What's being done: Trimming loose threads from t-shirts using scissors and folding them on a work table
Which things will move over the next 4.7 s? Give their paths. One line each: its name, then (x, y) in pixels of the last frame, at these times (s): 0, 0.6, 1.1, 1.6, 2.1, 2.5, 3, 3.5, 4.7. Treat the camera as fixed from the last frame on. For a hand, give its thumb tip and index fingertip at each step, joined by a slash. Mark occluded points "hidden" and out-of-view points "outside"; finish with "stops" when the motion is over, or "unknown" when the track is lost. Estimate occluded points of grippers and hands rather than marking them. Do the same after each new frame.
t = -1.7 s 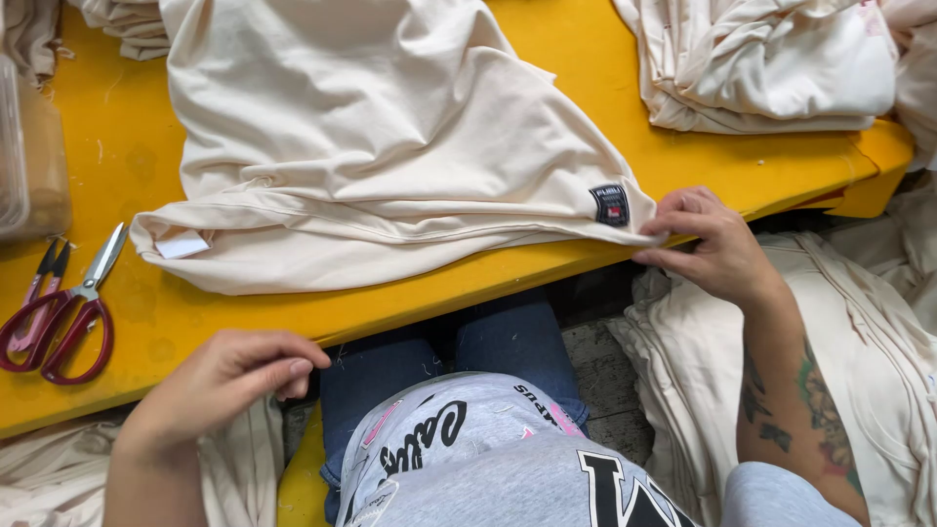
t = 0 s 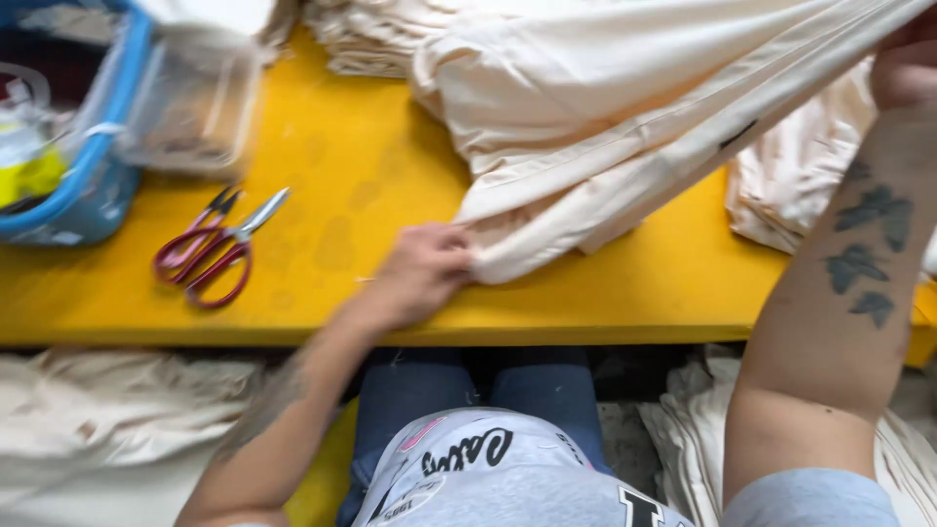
cream FUBU t-shirt: (600, 132) (514, 174) (514, 174) (507, 167) (498, 159) stops
red-handled scissors: (223, 249) (223, 249) (223, 249) (223, 249) (223, 249) (238, 240) (307, 193) (448, 233) (441, 234)
left hand: (478, 271)/(476, 272) (322, 244)/(327, 259) (330, 245)/(322, 246) (333, 238)/(331, 238) (289, 231)/(290, 223) (235, 251)/(220, 232) (335, 227)/(314, 212) (430, 238)/(429, 222) (430, 250)/(433, 215)
right hand: outside (713, 138)/(717, 122) (722, 147)/(738, 137) (479, 210)/(489, 210) (490, 242)/(494, 241) (511, 239)/(512, 240) (526, 222)/(529, 223) (534, 221)/(536, 228) (557, 232)/(552, 215)

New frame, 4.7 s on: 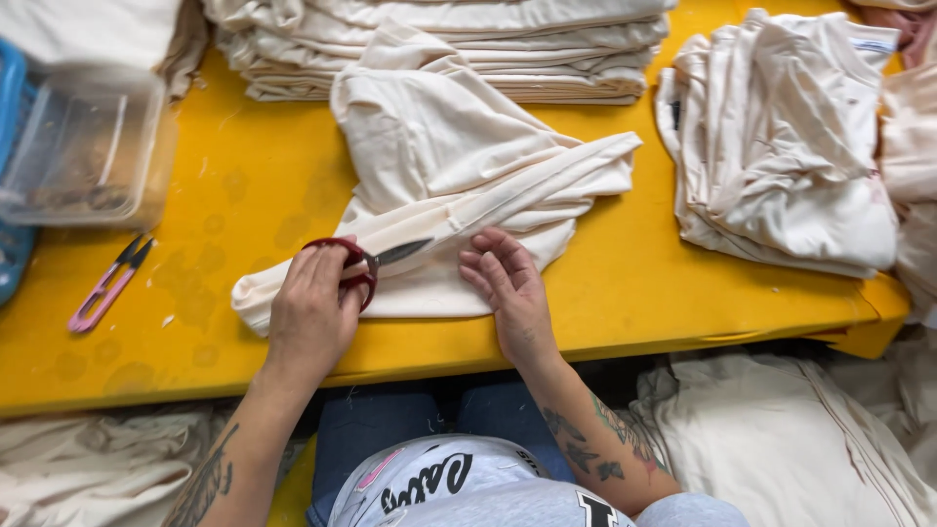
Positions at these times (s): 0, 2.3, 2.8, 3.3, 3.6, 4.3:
cream FUBU t-shirt: (447, 176) (447, 176) (447, 176) (447, 176) (403, 166) (411, 184)
red-handled scissors: (369, 263) (277, 276) (271, 274) (266, 275) (270, 269) (251, 286)
left hand: (359, 281)/(355, 246) (288, 300)/(276, 260) (286, 297)/(269, 261) (282, 296)/(265, 261) (284, 288)/(268, 254) (283, 296)/(254, 269)

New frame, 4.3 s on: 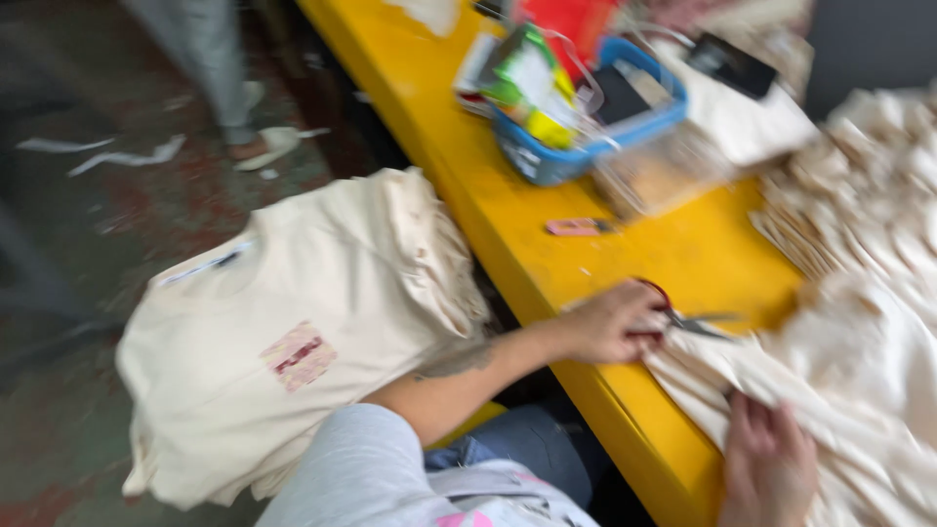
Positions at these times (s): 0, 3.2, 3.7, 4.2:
cream FUBU t-shirt: (834, 388) (669, 339) stops
red-handled scissors: (671, 319) (662, 268) (669, 267) (674, 274)
left hand: (656, 339)/(670, 310) (656, 297)/(660, 272) (665, 298)/(667, 269) (667, 298)/(675, 274)

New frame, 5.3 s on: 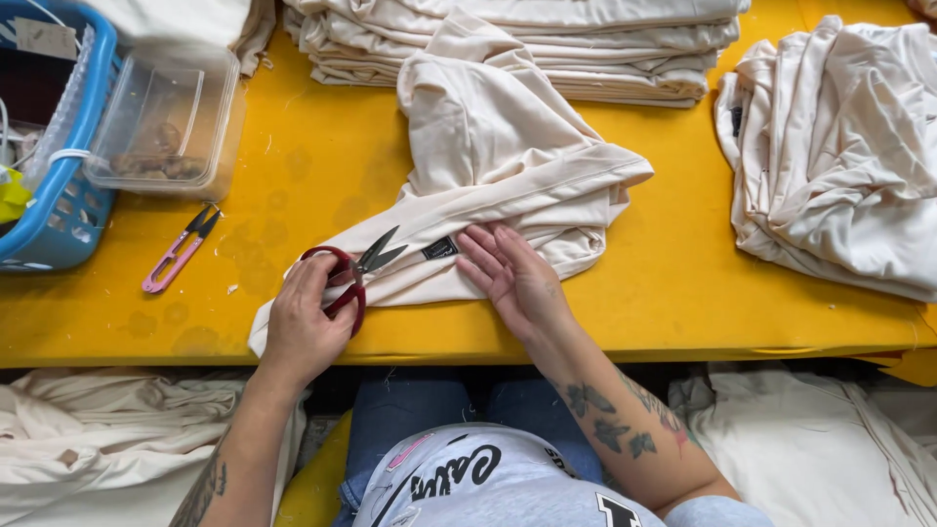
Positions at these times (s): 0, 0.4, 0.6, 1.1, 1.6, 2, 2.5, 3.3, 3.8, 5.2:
cream FUBU t-shirt: (490, 183) (495, 185) (504, 183) (506, 181) (506, 177) (508, 174) (515, 170) (515, 170) (524, 171) (526, 174)
red-handled scissors: (356, 271) (359, 282) (377, 259) (404, 241) (411, 239) (410, 234) (416, 227) (432, 222) (453, 215) (479, 210)
left hand: (352, 298)/(344, 264) (354, 308)/(350, 270) (366, 289)/(362, 245) (382, 271)/(389, 225) (385, 265)/(396, 222) (379, 262)/(392, 224) (390, 256)/(400, 212) (399, 250)/(410, 213) (422, 242)/(432, 198) (451, 238)/(461, 197)
right hand: (497, 233)/(489, 224) (478, 214)/(479, 209) (473, 223)/(481, 207) (465, 230)/(477, 211) (465, 234)/(475, 220) (468, 230)/(477, 217) (484, 216)/(493, 206) (491, 215)/(497, 204) (509, 207)/(518, 194) (541, 202)/(545, 190)

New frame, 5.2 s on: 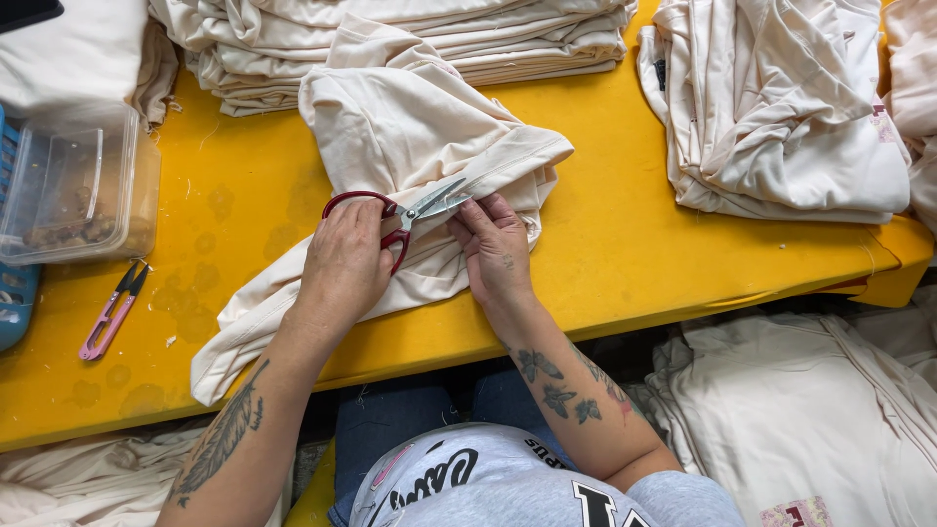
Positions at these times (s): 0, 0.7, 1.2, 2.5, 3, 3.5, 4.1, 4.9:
red-handled scissors: (404, 217) (409, 215) (416, 207) (244, 230) (205, 267) (253, 324) (260, 315) (264, 325)
left hand: (381, 250)/(383, 207) (380, 248)/(385, 210) (391, 242)/(394, 199) (243, 266)/(221, 238) (202, 310)/(179, 276) (230, 353)/(219, 314) (238, 348)/(228, 314) (241, 359)/(232, 318)
right hand: (461, 197)/(465, 184) (460, 198)/(465, 185) (476, 184)/(482, 176) (466, 195)/(472, 187) (459, 194)/(453, 188) (344, 265)/(347, 256) (353, 269)/(353, 254) (350, 273)/(350, 259)

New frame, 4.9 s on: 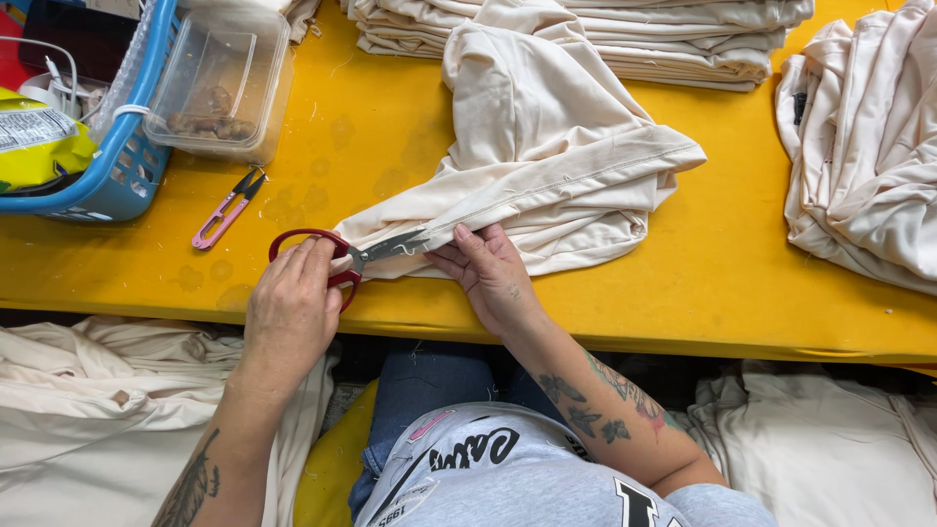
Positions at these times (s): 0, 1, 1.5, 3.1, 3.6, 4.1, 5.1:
cream FUBU t-shirt: (530, 158) (528, 160) (734, 250) hidden (538, 235) stops
red-handled scissors: (357, 258) (328, 202) (290, 206) stops
left hand: (330, 284)/(334, 243) (322, 238)/(305, 202) (387, 175)/(379, 147) unknown
right hand: (458, 227)/(457, 214) (470, 236)/(466, 210) (844, 344)/(849, 313) unknown

